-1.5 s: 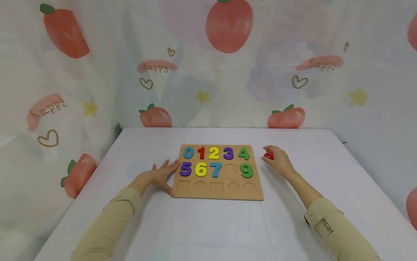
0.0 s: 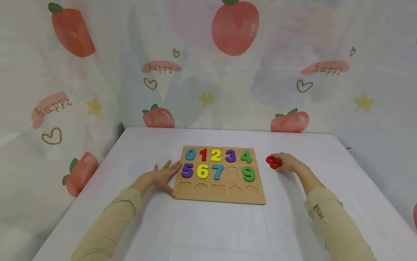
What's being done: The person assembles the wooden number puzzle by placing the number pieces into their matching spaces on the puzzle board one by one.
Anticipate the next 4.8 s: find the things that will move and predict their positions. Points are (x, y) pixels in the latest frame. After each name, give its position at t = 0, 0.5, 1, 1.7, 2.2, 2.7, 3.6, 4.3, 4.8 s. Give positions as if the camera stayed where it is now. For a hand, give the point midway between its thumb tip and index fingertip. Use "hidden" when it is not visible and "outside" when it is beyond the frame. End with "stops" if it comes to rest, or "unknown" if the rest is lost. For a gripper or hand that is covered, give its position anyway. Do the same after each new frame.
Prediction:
red wooden number 8 piece: (274, 162) (273, 163) (271, 163) (271, 162) (264, 163) (252, 165) (235, 170) (232, 172) (233, 173)
right hand: (280, 163) (279, 164) (278, 164) (278, 165) (271, 163) (259, 166) (242, 169) (239, 172) (239, 173)

